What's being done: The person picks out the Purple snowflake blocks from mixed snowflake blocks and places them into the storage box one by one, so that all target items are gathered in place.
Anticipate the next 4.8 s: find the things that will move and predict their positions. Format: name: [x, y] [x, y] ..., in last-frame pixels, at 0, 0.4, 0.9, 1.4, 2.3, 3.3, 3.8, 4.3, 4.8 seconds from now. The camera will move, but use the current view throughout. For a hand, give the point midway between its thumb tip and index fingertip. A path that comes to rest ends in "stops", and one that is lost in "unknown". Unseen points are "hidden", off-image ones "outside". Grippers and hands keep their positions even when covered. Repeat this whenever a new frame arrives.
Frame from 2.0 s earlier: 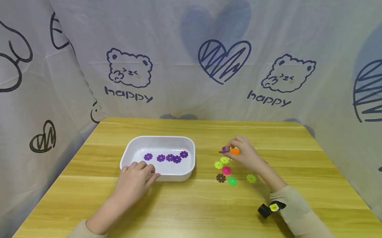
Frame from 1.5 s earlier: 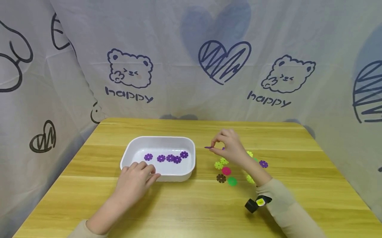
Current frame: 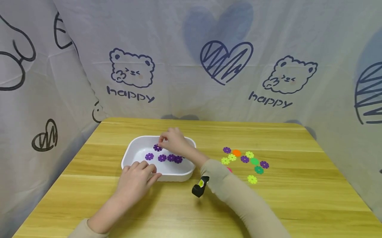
purple snowflake block: [227, 150] [227, 150] [227, 150] [227, 150] [227, 150] [227, 151] [220, 148] [206, 142] [180, 145]
right hand: [160, 143] [166, 141] [187, 142] [215, 137] [225, 147] [224, 148] [218, 147] [205, 142] [180, 145]

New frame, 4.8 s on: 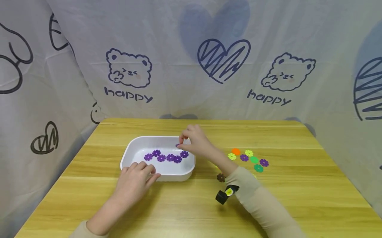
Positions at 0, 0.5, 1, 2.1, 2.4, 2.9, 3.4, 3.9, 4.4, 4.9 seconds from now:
purple snowflake block: [178, 145] [159, 158] [154, 161] stops
right hand: [179, 145] [161, 157] [160, 155] [201, 153] [215, 152] [233, 149] [240, 152] [240, 154] [240, 155] [235, 153]

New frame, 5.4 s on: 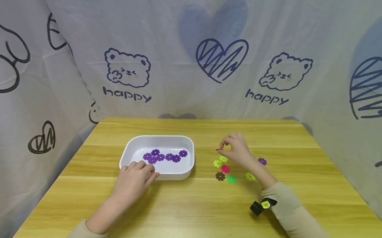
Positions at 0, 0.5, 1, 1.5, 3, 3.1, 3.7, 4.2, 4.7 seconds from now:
purple snowflake block: [219, 149] [201, 148] [183, 149] [170, 156] [167, 163] stops
right hand: [217, 150] [200, 148] [183, 148] [170, 155] [212, 149] [215, 149] [243, 151] [254, 157] [257, 159]

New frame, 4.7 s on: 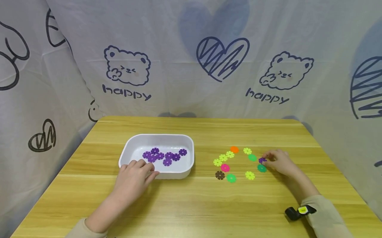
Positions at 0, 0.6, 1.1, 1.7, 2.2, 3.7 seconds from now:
purple snowflake block: [263, 161] [263, 162] [261, 161] [245, 156] [224, 149] [184, 158]
right hand: [257, 158] [258, 160] [258, 159] [245, 154] [225, 148] [183, 154]

